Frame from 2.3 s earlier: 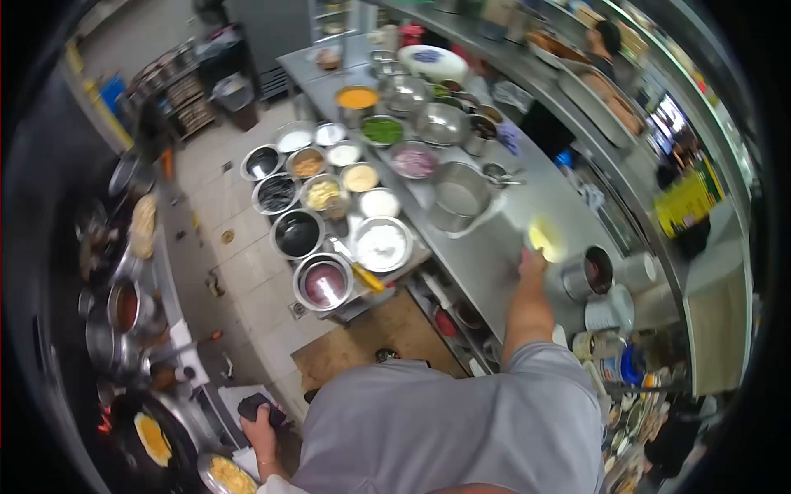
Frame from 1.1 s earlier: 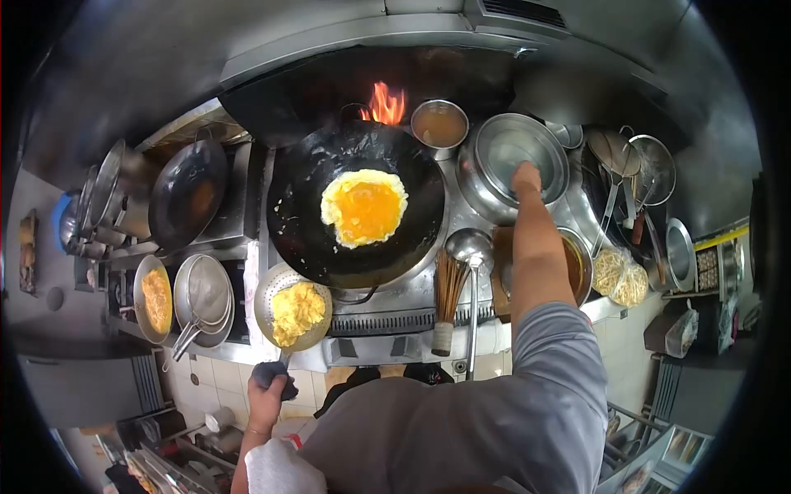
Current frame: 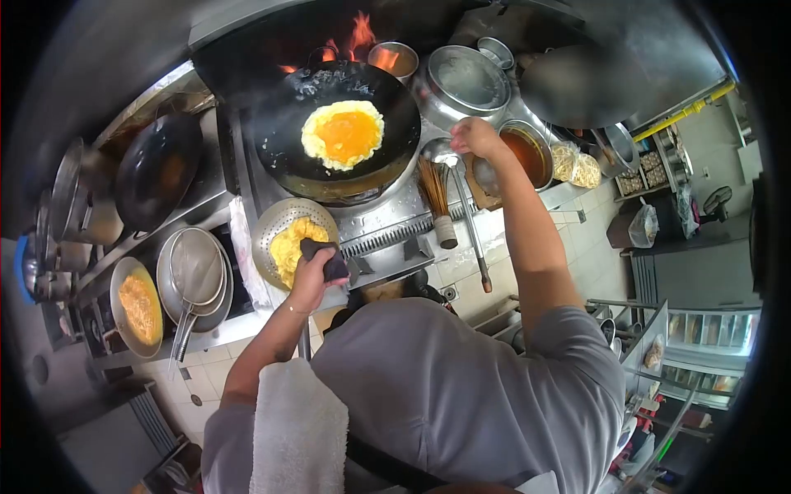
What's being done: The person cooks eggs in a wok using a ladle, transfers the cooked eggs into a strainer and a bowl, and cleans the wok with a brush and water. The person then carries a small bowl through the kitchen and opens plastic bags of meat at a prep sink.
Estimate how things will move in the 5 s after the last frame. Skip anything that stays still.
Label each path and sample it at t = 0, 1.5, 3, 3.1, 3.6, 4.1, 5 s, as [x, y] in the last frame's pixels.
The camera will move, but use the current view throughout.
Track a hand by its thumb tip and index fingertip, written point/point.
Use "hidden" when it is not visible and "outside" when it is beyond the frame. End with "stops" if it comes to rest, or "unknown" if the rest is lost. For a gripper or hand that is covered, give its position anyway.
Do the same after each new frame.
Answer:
long steel ladle: [462, 200] [382, 133] [408, 174] [410, 172] [406, 155] [399, 144] [394, 115]
dark cloth pot holder: [326, 259] [356, 235] [344, 254] [343, 256] [337, 264] [345, 261] [345, 262]
left hand: [330, 251]/[336, 252] [341, 212]/[358, 231] [330, 235]/[342, 250] [329, 236]/[341, 252] [320, 245]/[336, 259] [329, 243]/[343, 257] [331, 245]/[346, 258]
right hand: [458, 135]/[453, 137] [446, 187]/[427, 158] [486, 232]/[462, 207] [491, 229]/[466, 205] [481, 225]/[462, 194] [451, 205]/[440, 175] [434, 170]/[428, 143]

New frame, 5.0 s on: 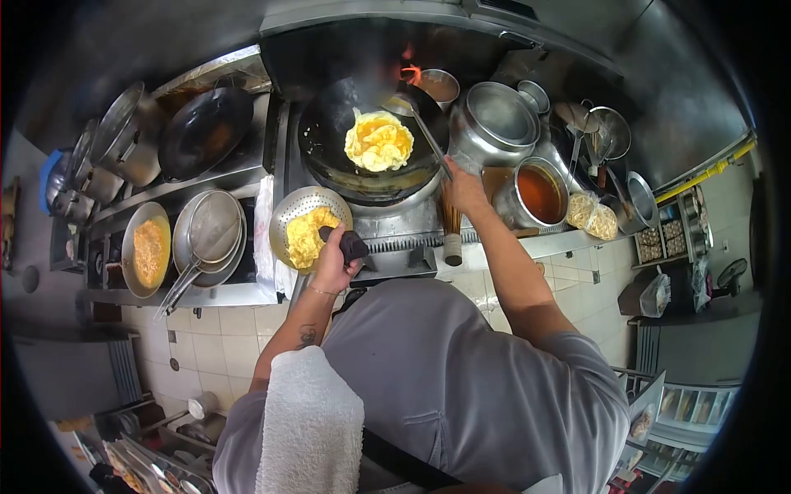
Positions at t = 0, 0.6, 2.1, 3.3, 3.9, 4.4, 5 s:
long steel ladle: [426, 133] [388, 178] [406, 143] [459, 165] [434, 166] [422, 146] [562, 225]
dark cloth pot holder: [350, 245] [347, 245] [344, 240] [378, 241] [372, 205] stops
yellow egg omelette: [378, 141] [371, 158] [373, 132] [399, 159] [378, 142] [375, 142] [388, 141]
left hand: [341, 225]/[352, 241] [338, 225]/[349, 241] [338, 221]/[346, 237] [371, 222]/[378, 238] [359, 180]/[375, 193] [372, 178]/[376, 189] [375, 190]/[376, 193]
right hand: [449, 184]/[449, 159] [439, 238]/[431, 206] [447, 189]/[433, 166] [513, 223]/[500, 196] [484, 219]/[471, 193] [448, 204]/[449, 171] [548, 277]/[562, 256]

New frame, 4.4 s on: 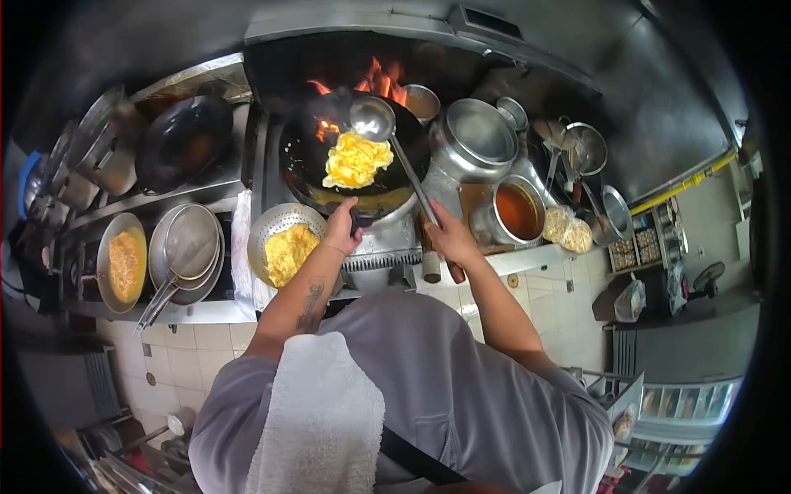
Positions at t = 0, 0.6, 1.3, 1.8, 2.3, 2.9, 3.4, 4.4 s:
black wok: [355, 154] [359, 155] [353, 156] [350, 158] [353, 157] [330, 184] [347, 183] [346, 168]
long steel ladle: [405, 167] [541, 243] [465, 202] [409, 144] [390, 151] [475, 186] [466, 227] [461, 233]
dark cloth pot holder: [357, 219] [355, 218] [357, 222] [354, 220] [345, 213] [309, 264] [330, 269] [331, 242]
yellow egg omelette: [357, 161] [370, 160] [363, 157] [352, 160] [346, 167] [340, 184] [365, 177] [333, 180]
left hand: [354, 197]/[358, 208] [356, 209]/[357, 212] [355, 208]/[356, 211] [353, 203]/[352, 210] [353, 207]/[352, 210] [306, 249]/[309, 254] [326, 258]/[335, 260] [326, 230]/[326, 235]
right hand: [430, 224]/[432, 192] [527, 293]/[541, 273] [486, 262]/[486, 235] [423, 196]/[428, 167] [410, 199]/[410, 170] [485, 276]/[493, 241] [471, 282]/[477, 255] [466, 292]/[469, 265]

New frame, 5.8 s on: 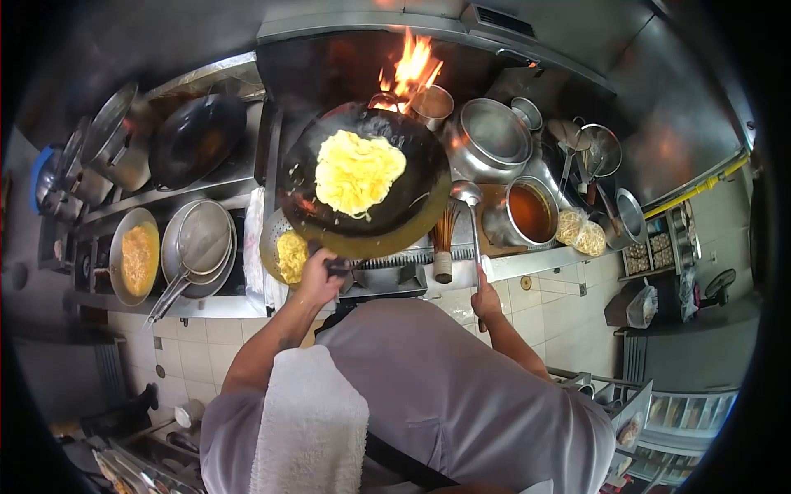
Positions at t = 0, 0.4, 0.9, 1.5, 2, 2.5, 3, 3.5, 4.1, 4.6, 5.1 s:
black wok: [365, 180] [355, 161] [330, 171] [327, 185] [263, 185] [246, 303] [336, 209] [373, 164] [381, 154] [386, 153] [373, 155]
long steel ladle: [475, 235] [475, 234] [480, 233] [477, 235] [482, 242] [490, 246] [488, 245] [485, 237] [569, 255] [569, 255] [473, 236]
dark cloth pot holder: [335, 266] [339, 229] [305, 252] [308, 264] [275, 297] [267, 384] [324, 304] [360, 236] [364, 221] stops
yellow egg omelette: [358, 173] [341, 179] [346, 183] [345, 187] [272, 105] [246, 304] [339, 209] [374, 165] [386, 156] [389, 156] [376, 152]
left hand: [332, 251]/[339, 254] [334, 217]/[334, 223] [303, 239]/[306, 245] [305, 250]/[306, 257] [259, 266]/[267, 264] [253, 373]/[259, 379] [318, 290]/[320, 292] [357, 220]/[356, 225] [363, 206]/[364, 214] stops
right hand: [481, 296]/[482, 264] [479, 297]/[483, 266] [482, 297]/[486, 266] [481, 299]/[484, 267] [487, 298]/[488, 267] [500, 304]/[498, 274] [494, 304]/[497, 275] [487, 282]/[498, 261] unknown

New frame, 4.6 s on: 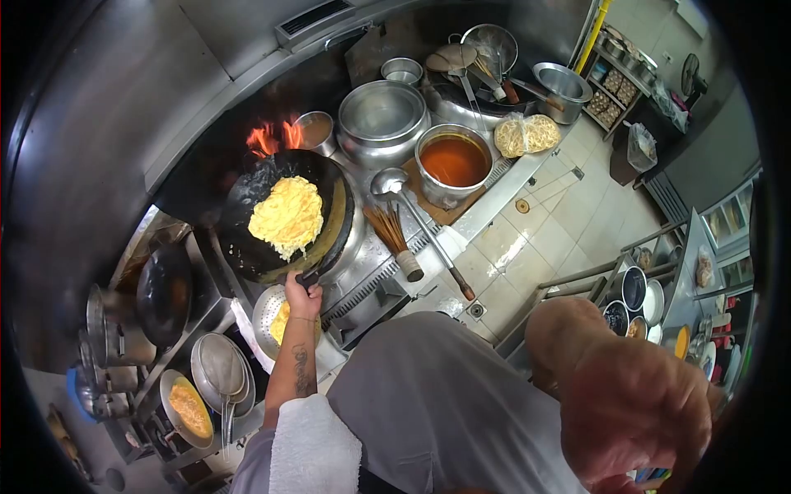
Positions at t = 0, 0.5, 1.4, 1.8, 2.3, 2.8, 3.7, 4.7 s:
black wok: [283, 216] [278, 223] [274, 233] [272, 229] [272, 243] [257, 252] [275, 263] [265, 231]
long steel ladle: [420, 224] [415, 220] [313, 242] [326, 227] [382, 182] [384, 168] [354, 164] [297, 219]
dark cloth pot holder: [308, 279] [309, 278] [308, 277] [310, 277] [301, 306] [276, 317] [296, 342] [304, 279]
yellow egg omelette: [287, 216] [278, 219] [260, 230] [266, 229] [268, 265] [259, 265] [259, 250] [275, 230]
left hand: [298, 269]/[303, 273] [298, 268]/[302, 271] [298, 269]/[302, 273] [300, 271]/[303, 274] [292, 299]/[295, 301] [267, 307]/[272, 315] [285, 333]/[292, 333] [294, 271]/[296, 276]

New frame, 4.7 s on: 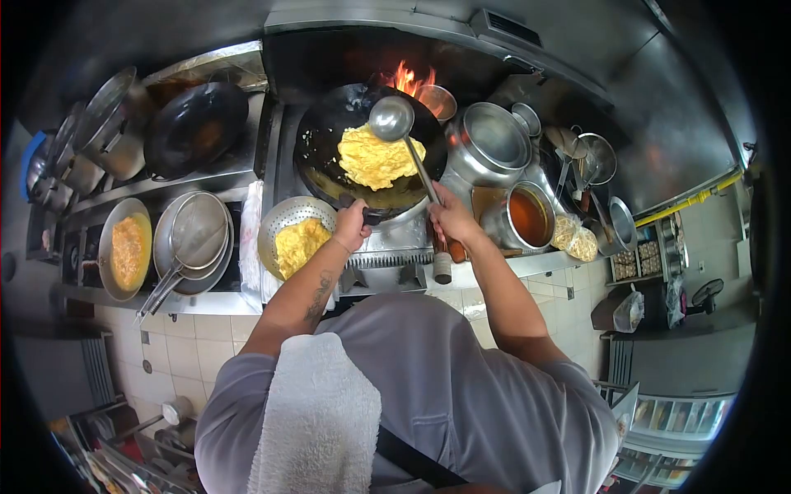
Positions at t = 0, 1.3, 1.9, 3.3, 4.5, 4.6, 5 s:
black wok: [370, 149] [375, 150] [373, 151] [357, 186] [329, 222] [321, 229] [278, 254]
long steel ladle: [419, 167] [415, 166] [431, 191] [498, 169] [477, 208] [442, 178] [338, 179]
dark cloth pot holder: [370, 216] [365, 213] [368, 215] [341, 264] [332, 314] [328, 322] [303, 343]
yellow egg omelette: [379, 157] [381, 154] [379, 154] [372, 181] [332, 219] [322, 226] [317, 259]
left hand: [365, 203]/[364, 208] [366, 203]/[364, 208] [365, 203]/[364, 209] [337, 243]/[338, 247] [323, 299]/[328, 301] [319, 307]/[323, 308] [288, 331]/[288, 331]
right hand: [427, 211]/[427, 188] [422, 201]/[425, 178] [449, 239]/[448, 213] [498, 258]/[506, 234] [490, 260]/[493, 231] [459, 229]/[459, 195] [377, 220]/[357, 184]

